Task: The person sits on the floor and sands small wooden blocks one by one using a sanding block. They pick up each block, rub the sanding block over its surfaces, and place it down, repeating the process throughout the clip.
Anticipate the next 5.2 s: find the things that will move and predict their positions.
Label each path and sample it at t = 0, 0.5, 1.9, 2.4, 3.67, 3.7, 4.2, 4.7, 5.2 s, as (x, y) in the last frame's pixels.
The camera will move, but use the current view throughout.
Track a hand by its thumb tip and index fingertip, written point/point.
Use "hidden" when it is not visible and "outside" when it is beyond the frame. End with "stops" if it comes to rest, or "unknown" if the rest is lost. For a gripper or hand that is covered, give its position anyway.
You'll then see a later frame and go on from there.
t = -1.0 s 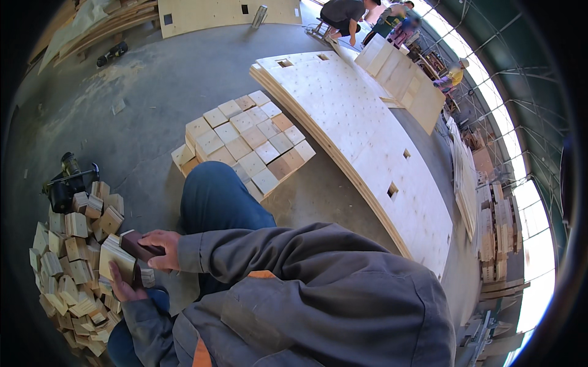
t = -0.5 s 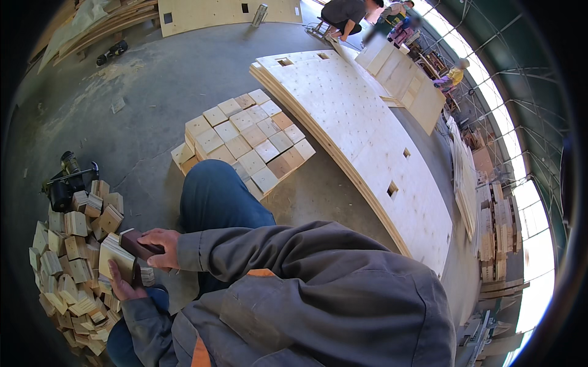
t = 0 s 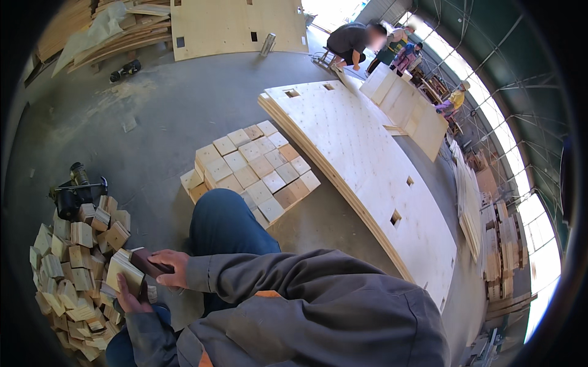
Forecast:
light plywood block: (124, 273) (123, 274) (123, 275) (123, 274) (127, 228) (126, 229) (128, 241) (133, 237) (134, 237)
dark red sanding block: (150, 263) (149, 265) (149, 264) (148, 263) (148, 217) (147, 218) (154, 235) (168, 240) (168, 241)
left hand: (116, 277)/(120, 270) (115, 278)/(119, 270) (115, 278)/(122, 270) (114, 276)/(123, 268) (115, 237)/(120, 235) (116, 234)/(121, 233) (115, 250)/(116, 246) (143, 262)/(114, 244) (131, 255)/(114, 245)
right hand: (162, 281)/(151, 257) (161, 281)/(150, 258) (161, 280)/(150, 258) (159, 279)/(150, 258) (151, 241)/(147, 221) (153, 238)/(150, 219) (158, 238)/(152, 223) (167, 228)/(155, 231) (167, 227)/(156, 231)

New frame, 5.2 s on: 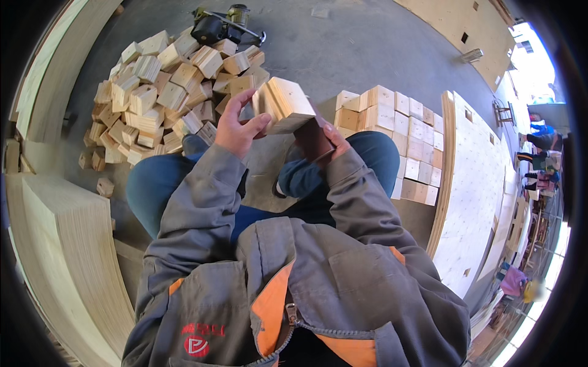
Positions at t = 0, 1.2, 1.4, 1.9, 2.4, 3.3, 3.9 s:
light plywood block: (283, 105) (269, 107) (270, 105) (250, 111) (250, 115) (256, 111) (259, 111)
dark red sanding block: (312, 136) (298, 130) stops
left hand: (269, 117)/(254, 94) (238, 107)/(240, 108) (234, 102)/(237, 104) (218, 96)/(220, 93) (219, 97)/(220, 97) (218, 100)/(226, 96) (223, 98)/(235, 97)
right hand: (327, 125)/(305, 117) (307, 122)/(300, 113) (307, 122)/(300, 112) (303, 127)/(295, 115) stops

